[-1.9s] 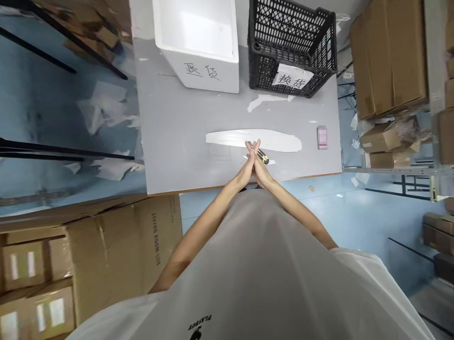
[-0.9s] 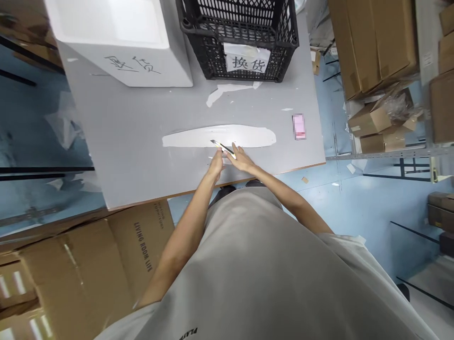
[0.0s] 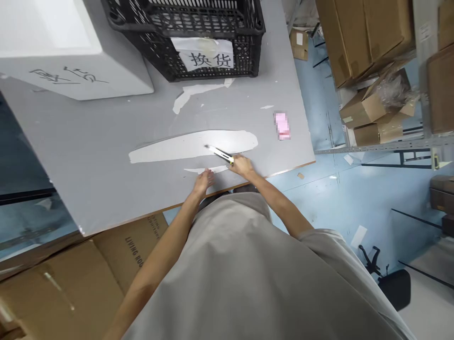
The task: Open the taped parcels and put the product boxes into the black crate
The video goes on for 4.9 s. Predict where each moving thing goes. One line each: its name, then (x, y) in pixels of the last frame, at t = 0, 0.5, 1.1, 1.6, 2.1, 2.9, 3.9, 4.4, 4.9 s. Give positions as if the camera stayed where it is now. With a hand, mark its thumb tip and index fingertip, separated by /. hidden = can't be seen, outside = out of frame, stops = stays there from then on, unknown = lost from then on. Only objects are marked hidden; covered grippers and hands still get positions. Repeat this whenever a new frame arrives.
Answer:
yellow and black utility knife: (222, 155) (261, 148) stops
small taped parcel with large white label: hidden hidden hidden outside outside (84, 332) outside outside outside
left hand: (208, 169)/(214, 171) (220, 171)/(223, 174) (165, 204)/(166, 201) outside outside (93, 331)/(98, 334) outside outside outside
right hand: (233, 164)/(235, 160) (264, 160)/(267, 159) (205, 166)/(215, 154) (20, 314)/(5, 291) outside (66, 339)/(70, 309) outside/(57, 320) outside/(45, 332) outside

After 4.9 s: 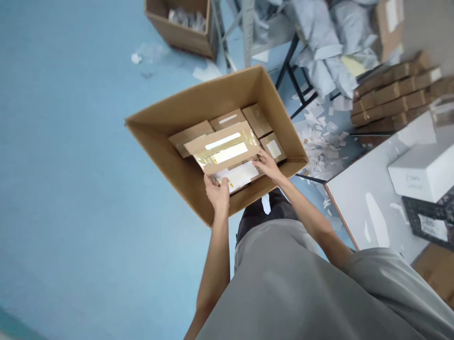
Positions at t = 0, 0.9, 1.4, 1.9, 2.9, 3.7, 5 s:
taped parcel with two white label strips: (224, 148) (389, 198) (372, 196) (369, 190) stops
small taped parcel with large white label: (238, 176) (369, 209) (354, 207) (360, 208) (371, 212) stops
tall taped parcel with one white label: (190, 137) (190, 137) (190, 137) (190, 137) (190, 137) (189, 140) (345, 172)
left hand: (225, 180)/(211, 165) (360, 193)/(359, 183) (359, 190)/(357, 174) (354, 185)/(354, 177) (257, 177)/(258, 173) (217, 135)/(196, 123) (332, 194)/(374, 182)
right hand: (247, 159)/(251, 144) (384, 214)/(379, 207) (358, 214)/(349, 213) (361, 207)/(356, 206) (297, 173)/(294, 165) (267, 177)/(267, 170) (331, 196)/(356, 171)

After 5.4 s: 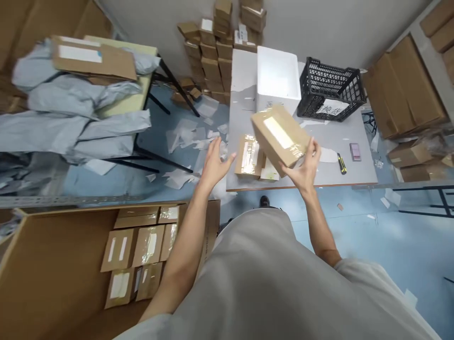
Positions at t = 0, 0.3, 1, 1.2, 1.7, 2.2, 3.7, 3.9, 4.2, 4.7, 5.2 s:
tall taped parcel with one white label: (281, 138) (310, 154) (296, 157) stops
narrow taped parcel with white label: (185, 276) (185, 276) (185, 276) (185, 276) (185, 276) (185, 276) (179, 283) (140, 309) (48, 324) (204, 183) (344, 147)
left hand: (237, 155)/(224, 138) (247, 165)/(240, 161) (249, 178)/(242, 170) (221, 194)/(218, 187) (155, 274)/(150, 266) (173, 268)/(169, 267) (186, 283)/(190, 284) unknown
right hand: (280, 162)/(310, 136) (303, 165)/(327, 157) (283, 173)/(302, 164) (260, 175)/(271, 159) (178, 240)/(174, 228) (169, 251)/(165, 244) (180, 275)/(184, 272) (160, 285)/(161, 284) (104, 289)/(110, 278) (242, 198)/(243, 181) (342, 172)/(339, 167)

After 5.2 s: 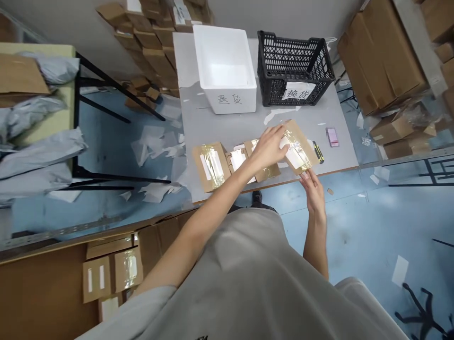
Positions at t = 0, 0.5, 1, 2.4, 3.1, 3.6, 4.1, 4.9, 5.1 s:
narrow taped parcel with white label: (297, 147) (284, 156) (280, 156) stops
plain brown taped parcel: hidden hidden hidden (157, 296) (162, 291) (163, 294) (85, 333) (252, 146) (300, 140)
left hand: (285, 145)/(288, 127) (278, 156)/(281, 151) (188, 198)/(187, 188) (162, 274)/(159, 281) (166, 283)/(154, 287) (170, 282)/(155, 288) (110, 335)/outside (183, 186)/(165, 168) (205, 174)/(196, 169)
right hand: (302, 174)/(305, 164) (284, 169)/(284, 172) (212, 174)/(218, 172) (138, 264)/(147, 255) (141, 260)/(148, 254) (139, 261)/(147, 253) (116, 305)/(85, 304) (252, 172)/(271, 155) (293, 156)/(314, 150)

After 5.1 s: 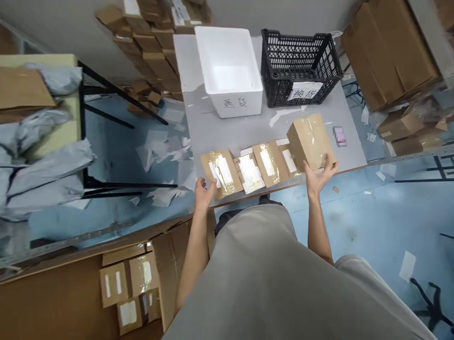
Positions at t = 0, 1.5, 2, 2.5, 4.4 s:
taped parcel with two white label strips: (221, 174) (214, 160) (211, 127) (216, 133) (239, 182)
small taped parcel with large white label: (249, 172) (244, 161) (240, 131) (242, 134) (243, 126)
tall taped parcel with one white label: (270, 163) (266, 151) (260, 121) (264, 126) (264, 118)
narrow taped parcel with white label: (289, 161) (289, 148) (282, 120) (285, 128) (285, 118)
plain brown taped parcel: (311, 143) (305, 138) (301, 107) (301, 115) (302, 112)
left hand: (214, 180)/(205, 175) (207, 162)/(207, 164) (206, 127)/(207, 131) unknown
right hand: (304, 160)/(325, 153) (305, 152)/(308, 148) (301, 124)/(305, 120) (299, 133)/(316, 134) (258, 175)/(255, 167)

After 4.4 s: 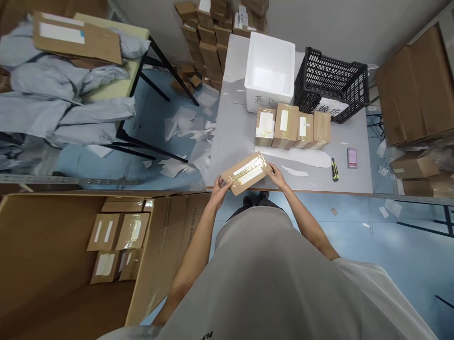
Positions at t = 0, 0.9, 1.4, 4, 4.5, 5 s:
taped parcel with two white label strips: (246, 173) (268, 178) (267, 172) (268, 172) (267, 172) (267, 169)
left hand: (235, 180)/(223, 173) (255, 186)/(250, 174) unknown
right hand: (266, 171)/(265, 164) (284, 176)/(283, 170) (288, 178)/(286, 175) (287, 171)/(285, 169) (289, 171)/(286, 174) (286, 178)/(285, 175)

